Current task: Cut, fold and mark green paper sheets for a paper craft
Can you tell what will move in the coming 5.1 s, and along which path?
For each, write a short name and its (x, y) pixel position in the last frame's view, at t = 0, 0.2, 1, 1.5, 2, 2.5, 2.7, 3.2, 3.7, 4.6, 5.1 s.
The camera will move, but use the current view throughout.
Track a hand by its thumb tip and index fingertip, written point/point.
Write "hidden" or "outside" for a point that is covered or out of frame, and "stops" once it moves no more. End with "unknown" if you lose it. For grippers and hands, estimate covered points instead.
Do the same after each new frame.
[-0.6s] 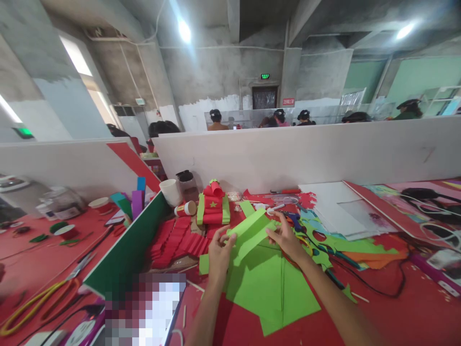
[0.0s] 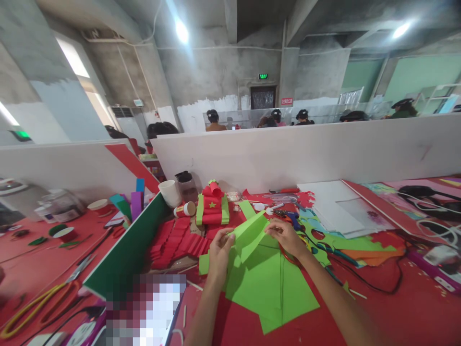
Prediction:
left hand: (235, 236)/(233, 232) (235, 237)/(232, 233) (237, 239)/(235, 237) (238, 238)/(234, 235) (241, 238)/(239, 236) (243, 238)/(236, 233) (242, 238)/(236, 233) (240, 237)/(233, 234) (242, 238)/(236, 237) (239, 235)/(233, 249) (240, 236)/(233, 250)
right hand: (265, 231)/(265, 233) (266, 230)/(264, 227) (269, 228)/(270, 230) (268, 231)/(269, 230) (270, 234)/(267, 218) (275, 221)/(267, 224) (268, 229)/(266, 225) (267, 230)/(265, 223) stops

